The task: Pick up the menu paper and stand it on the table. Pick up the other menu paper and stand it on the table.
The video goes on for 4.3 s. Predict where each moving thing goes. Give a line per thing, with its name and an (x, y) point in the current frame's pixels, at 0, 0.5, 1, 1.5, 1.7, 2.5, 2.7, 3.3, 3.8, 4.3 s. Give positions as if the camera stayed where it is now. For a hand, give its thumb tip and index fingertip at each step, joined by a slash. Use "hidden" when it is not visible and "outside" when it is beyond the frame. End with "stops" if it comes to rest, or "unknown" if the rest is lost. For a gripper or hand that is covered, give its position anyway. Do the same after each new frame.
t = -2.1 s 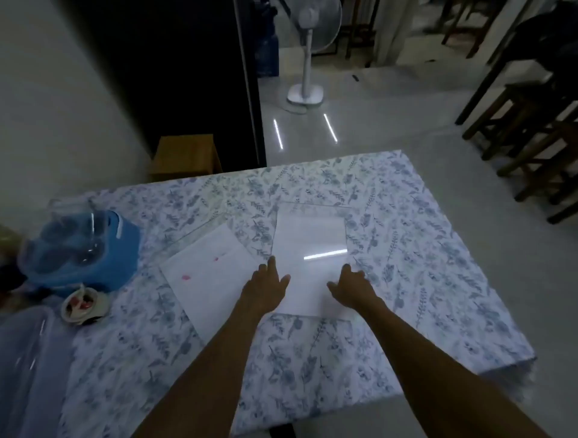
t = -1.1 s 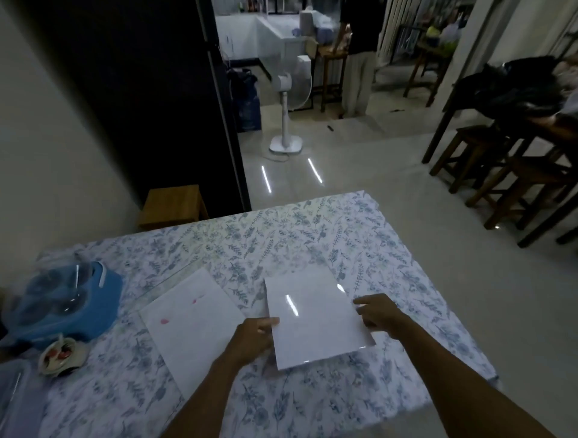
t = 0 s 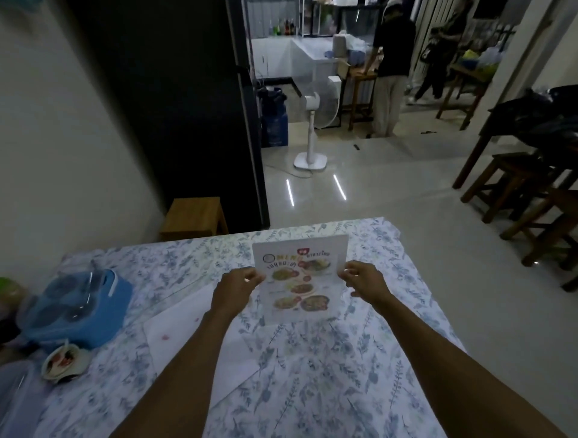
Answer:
Chinese food menu in clear stand: (190, 341) (190, 341) (190, 341) (190, 341) (190, 341) (189, 344) (184, 345) (169, 358) (179, 307) (187, 289)
left hand: (264, 274)/(261, 283) (265, 273)/(261, 274) (250, 288)/(235, 283) (165, 369)/(156, 362) (158, 393)/(148, 391) (122, 385)/(141, 367) (119, 376)/(134, 363) (104, 378)/(111, 368) (120, 302)/(127, 303) (140, 293)/(141, 290)
right hand: (342, 272)/(340, 270) (338, 270)/(337, 269) (325, 299)/(345, 286) (234, 353)/(258, 336) (211, 368)/(233, 350) (244, 350)/(226, 344) (238, 355)/(223, 344) (216, 356)/(214, 354) (215, 302)/(222, 300) (216, 296)/(225, 298)

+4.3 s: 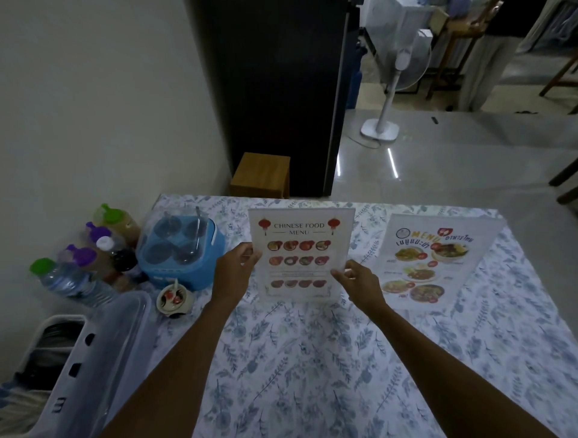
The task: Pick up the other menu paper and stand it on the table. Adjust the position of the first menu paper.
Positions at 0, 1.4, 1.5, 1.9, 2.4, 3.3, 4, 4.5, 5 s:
Thai food menu in clear stand: (426, 262) (426, 262) (426, 262) (426, 262) (426, 262) (467, 230) (510, 201) (498, 182) (496, 180)
left hand: (259, 251)/(258, 248) (316, 313)/(291, 276) (335, 320)/(307, 278) (410, 341)/(379, 295) (407, 303)/(376, 269) (437, 244)/(420, 230) (480, 217)/(466, 204) (475, 200)/(462, 186) (475, 205)/(461, 187)
right hand: (332, 269)/(338, 273) (403, 336)/(413, 321) (423, 348)/(432, 332) (497, 385)/(506, 375) (461, 310)/(472, 307) (496, 259)/(492, 257) (530, 234)/(534, 236) (522, 213)/(525, 214) (529, 218)/(527, 210)

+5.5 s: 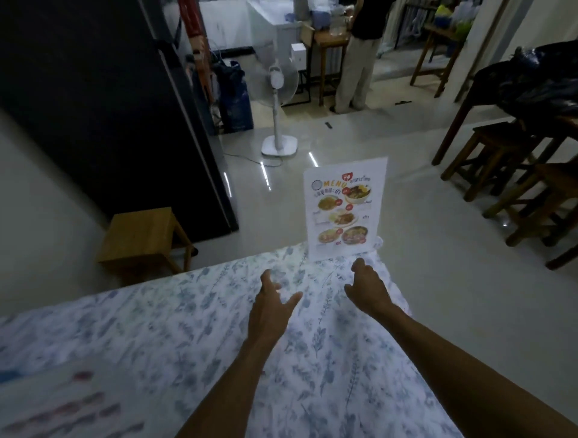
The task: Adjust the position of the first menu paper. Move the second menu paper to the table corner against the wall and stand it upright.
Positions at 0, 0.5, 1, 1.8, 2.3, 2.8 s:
Chinese food menu in clear stand: (68, 411) (68, 411) (68, 411) (69, 341) (6, 295) outside
left hand: (303, 291)/(271, 269) outside/(165, 399) outside (37, 370)/(35, 366) outside outside
right hand: (348, 286)/(355, 271) (239, 391)/(251, 364) outside/(182, 400) (140, 357)/(144, 345) (73, 318)/(78, 306) outside

